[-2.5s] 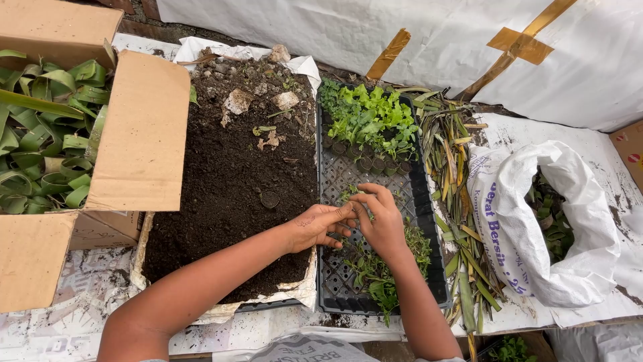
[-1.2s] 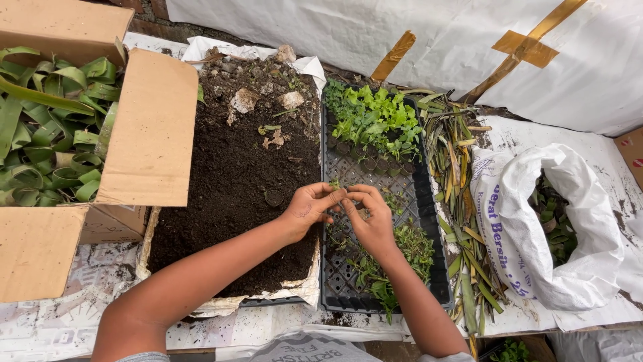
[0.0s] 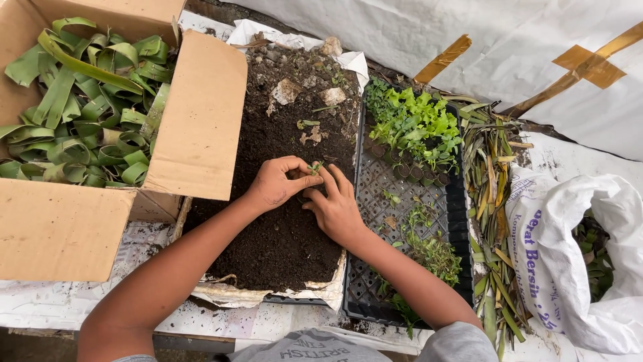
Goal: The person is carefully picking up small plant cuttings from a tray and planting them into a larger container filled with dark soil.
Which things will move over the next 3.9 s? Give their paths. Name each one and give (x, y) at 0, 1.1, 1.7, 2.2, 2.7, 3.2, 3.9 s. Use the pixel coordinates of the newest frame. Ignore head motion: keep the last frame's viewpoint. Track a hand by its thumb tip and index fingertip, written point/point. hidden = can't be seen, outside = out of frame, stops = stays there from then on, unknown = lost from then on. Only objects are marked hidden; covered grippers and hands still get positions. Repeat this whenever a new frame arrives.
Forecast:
small green seedling: (315, 168) (311, 164) (305, 163) (307, 166) (310, 174) (310, 177) (306, 180)
left hand: (318, 175)/(314, 175) (315, 169)/(310, 172) (310, 169)/(306, 172) (313, 173)/(308, 175) (315, 182)/(309, 181) (313, 183)/(309, 184) (304, 185)/(303, 183)
right hand: (302, 203)/(306, 192) (300, 207)/(305, 195) (307, 206)/(308, 189) (307, 201)/(307, 187) (298, 202)/(310, 179) (311, 191)/(310, 190) (305, 220)/(317, 198)

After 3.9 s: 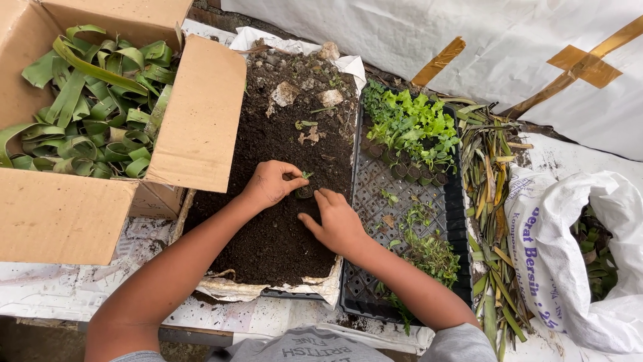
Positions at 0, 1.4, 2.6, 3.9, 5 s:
small green seedling: (305, 176) (307, 175) (311, 199) (317, 172) (317, 175)
soil-filled rolled leaf pot: (304, 191) (304, 191) (307, 200) (312, 177) (316, 184)
left hand: (303, 180)/(302, 179) (303, 180)/(303, 179) (308, 204)/(311, 190) (318, 179)/(323, 157) (325, 186)/(325, 179)
right hand: (303, 214)/(316, 193) (300, 218)/(315, 180) (338, 201)/(330, 193) (331, 208)/(324, 202) (324, 194)/(326, 165)

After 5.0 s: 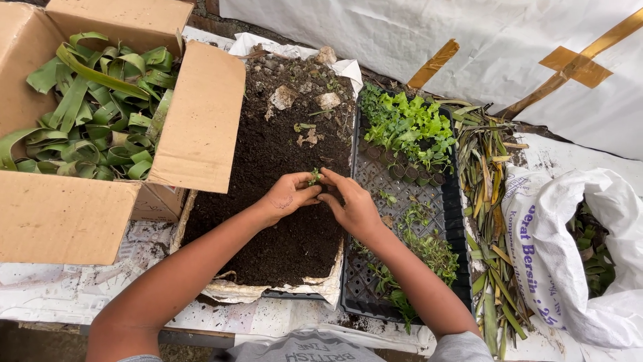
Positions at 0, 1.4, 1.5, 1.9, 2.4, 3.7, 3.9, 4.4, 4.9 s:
left hand: (324, 187)/(324, 180) (319, 182)/(315, 177) (318, 179)/(316, 176) (316, 173)/(321, 176) (321, 184)/(316, 172) (319, 187)/(319, 164) (310, 185)/(322, 161) (308, 181)/(320, 158) (304, 184)/(313, 144)
right hand: (322, 195)/(324, 166) (314, 229)/(308, 225) (316, 215)/(309, 211) (330, 188)/(318, 173) (306, 227)/(316, 200) (337, 193)/(331, 180) (309, 251)/(310, 214) (323, 213)/(320, 213) (333, 166)/(325, 153)

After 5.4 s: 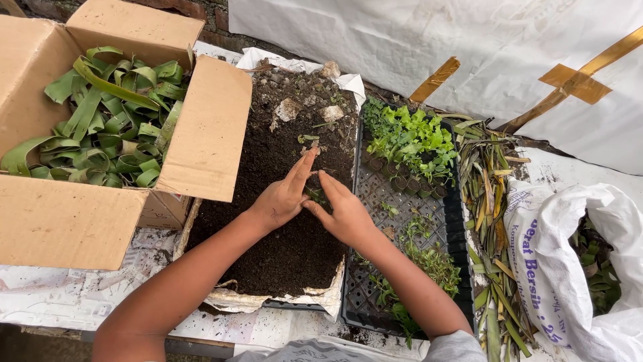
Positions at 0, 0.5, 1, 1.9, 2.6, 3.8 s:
small green seedling: (316, 194) (322, 195) (326, 200) (318, 189) (327, 193) (331, 177)
soil-filled rolled leaf pot: (315, 198) (324, 198) (328, 201) (329, 199) (333, 197) (324, 190)
left hand: (303, 193)/(316, 152) (309, 188)/(324, 173) (312, 188)/(332, 174) (324, 194)/(322, 188) (322, 198)/(330, 187) (324, 193)/(330, 184)
right hand: (307, 203)/(319, 173) (317, 197)/(335, 158) (316, 201)/(342, 158) (320, 203)/(334, 159) (324, 202)/(341, 157) (329, 185)/(319, 180)

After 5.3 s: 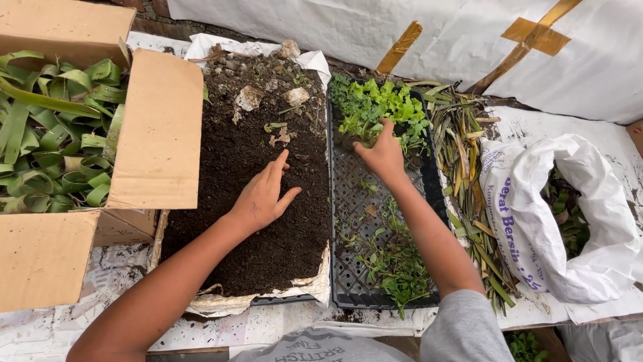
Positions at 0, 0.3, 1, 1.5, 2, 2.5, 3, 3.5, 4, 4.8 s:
small green seedling: (373, 133) (372, 137) (370, 149) (368, 160) stops
soil-filled rolled leaf pot: (370, 145) (369, 148) (367, 156) (365, 164) stops
left hand: (297, 188)/(286, 152) (297, 191)/(291, 157) (297, 182)/(290, 161) (298, 217)/(292, 197) (296, 224)/(291, 206) (291, 173)/(293, 171) (167, 109)/(217, 70) (73, 148)/(107, 138) (161, 148)/(152, 98) (111, 165)/(94, 130)
right hand: (356, 145)/(381, 124) (349, 155)/(378, 130) (333, 163)/(343, 145) (301, 244)/(304, 212) (294, 269)/(301, 224) (293, 220)/(303, 179) (291, 218)/(303, 178) (281, 218)/(296, 170) (254, 213)/(256, 189) (259, 211)/(260, 192)

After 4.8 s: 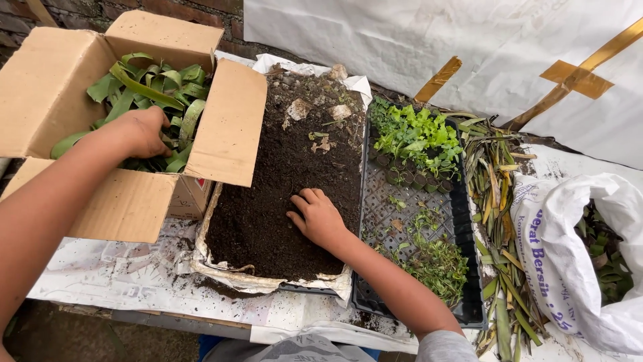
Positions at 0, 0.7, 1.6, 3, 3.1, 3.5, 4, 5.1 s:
pale green leaf ring: hidden hidden (307, 190) (308, 183) (310, 182) (313, 180) (313, 181) (323, 182)
left hand: (173, 156)/(165, 126) (188, 143)/(183, 122) (313, 193)/(304, 167) (307, 191)/(306, 162) (307, 191)/(304, 159) (303, 185)/(293, 154) (305, 187)/(292, 156) (309, 169)/(320, 160)
right hand: (289, 214)/(293, 197) (271, 201)/(280, 171) (321, 193)/(312, 182) (319, 191)/(311, 185) (319, 190)/(312, 185) (321, 183)/(315, 183) (315, 188)/(312, 191) (325, 191)/(325, 186)

